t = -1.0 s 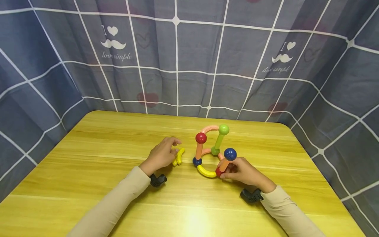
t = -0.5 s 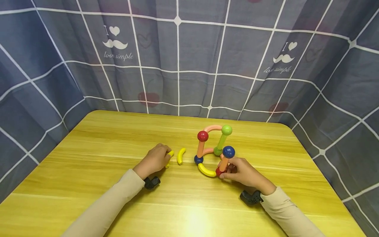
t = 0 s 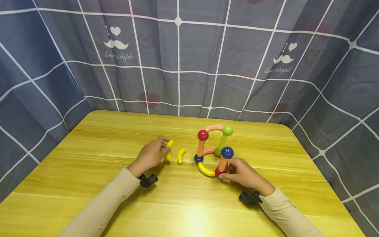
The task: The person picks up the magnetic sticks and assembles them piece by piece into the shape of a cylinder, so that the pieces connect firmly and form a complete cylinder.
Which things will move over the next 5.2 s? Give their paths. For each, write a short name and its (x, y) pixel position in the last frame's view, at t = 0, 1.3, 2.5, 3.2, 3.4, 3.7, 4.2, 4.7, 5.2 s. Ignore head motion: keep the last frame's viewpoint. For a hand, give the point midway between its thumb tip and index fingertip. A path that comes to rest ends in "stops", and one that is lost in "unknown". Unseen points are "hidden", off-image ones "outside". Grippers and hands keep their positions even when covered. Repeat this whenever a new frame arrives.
curved yellow magnetic stick: (169, 149) (206, 150) (207, 148) (202, 139) (200, 138) (200, 138) (200, 133) (200, 130) (202, 128)
left hand: (168, 146) (205, 149) (208, 153) (212, 175) (210, 173) (209, 169) (201, 166) (198, 163) (197, 158)
right hand: (219, 176) (218, 171) (225, 166) (217, 174) (219, 173) (232, 165) (223, 162) (221, 165) (221, 166)

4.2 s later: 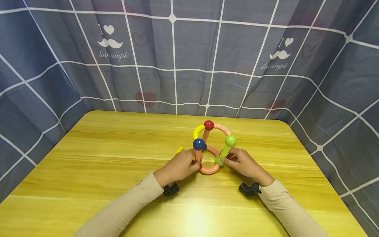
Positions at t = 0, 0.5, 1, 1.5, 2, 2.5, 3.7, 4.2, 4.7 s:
curved yellow magnetic stick: (197, 132) (197, 129) (198, 126) (201, 124) (201, 125) (209, 124) (218, 127) stops
curved yellow magnetic stick: (179, 151) (179, 151) (179, 151) (179, 151) (179, 151) (176, 150) (195, 137) (198, 140) (197, 141)
left hand: (199, 164) (195, 162) (194, 157) (192, 153) (176, 149) (176, 150) (194, 137) (198, 142) (198, 143)
right hand: (220, 160) (219, 163) (219, 165) (215, 166) (220, 163) (220, 168) (212, 175) (209, 171) (206, 173)

